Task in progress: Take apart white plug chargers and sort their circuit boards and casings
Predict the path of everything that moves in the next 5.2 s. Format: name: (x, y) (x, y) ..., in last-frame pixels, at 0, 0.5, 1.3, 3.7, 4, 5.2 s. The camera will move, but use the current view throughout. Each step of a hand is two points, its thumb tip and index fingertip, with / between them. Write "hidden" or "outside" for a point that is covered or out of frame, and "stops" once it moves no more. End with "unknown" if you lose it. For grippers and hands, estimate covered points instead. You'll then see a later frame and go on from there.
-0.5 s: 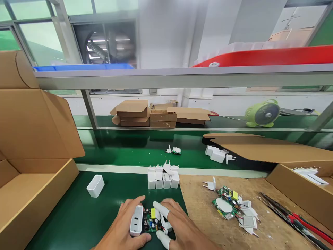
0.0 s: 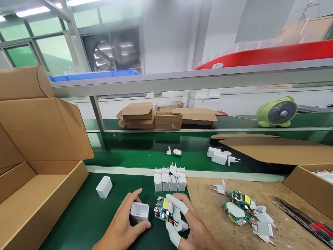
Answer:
white charger casing: (139, 212) (147, 221) (146, 222) hidden hidden hidden
green circuit board with plug: (163, 209) (160, 219) (157, 224) hidden hidden hidden
green circuit board with plug: (176, 153) (176, 153) (176, 153) (155, 147) (267, 233) (250, 231)
green circuit board with plug: hidden hidden (253, 167) (253, 167) (253, 167) (225, 218)
left hand: (144, 221)/(142, 190) (152, 238)/(151, 205) (143, 222)/(154, 200) (159, 149)/(157, 143) (242, 235)/(283, 238) (242, 215)/(239, 200)
right hand: (175, 221)/(167, 197) (173, 234)/(165, 201) (173, 244)/(157, 211) (230, 219)/(221, 200) outside unknown

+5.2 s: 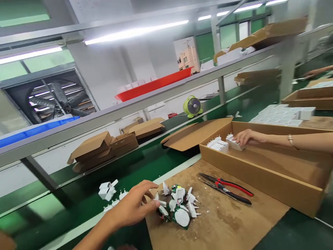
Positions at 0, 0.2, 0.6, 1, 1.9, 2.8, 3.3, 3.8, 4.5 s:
green circuit board with plug: hidden hidden outside outside outside outside outside (100, 248) outside
green circuit board with plug: (163, 211) (155, 213) stops
left hand: (159, 203)/(161, 190) (117, 215)/(122, 201) outside/(104, 249) outside/(101, 235) outside/(92, 238) outside/(90, 237) outside outside/(83, 240) outside/(101, 246)

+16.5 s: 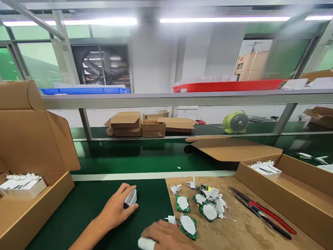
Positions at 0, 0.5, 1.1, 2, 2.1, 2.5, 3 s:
white charger casing: (130, 199) (129, 202) (126, 200) (131, 207) stops
green circuit board with plug: (188, 226) (183, 223) (146, 206) (140, 206) stops
left hand: (133, 205)/(137, 188) (131, 213)/(129, 186) (126, 212)/(126, 184) (130, 215)/(132, 187) (129, 215)/(132, 187) (131, 216)/(134, 189) (130, 216)/(134, 189)
right hand: (154, 244)/(148, 235) (187, 226)/(180, 212) (149, 214)/(148, 195) (156, 219)/(144, 197) (158, 221)/(144, 197) (158, 224)/(144, 200) (159, 226)/(143, 199)

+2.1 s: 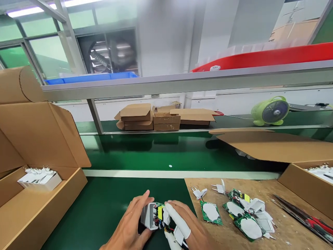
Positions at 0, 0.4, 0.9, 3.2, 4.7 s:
green circuit board with plug: (160, 216) (160, 219) (160, 219) hidden (151, 211)
right hand: (182, 237)/(163, 206) (182, 241)/(163, 209) (185, 245)/(163, 208) unknown

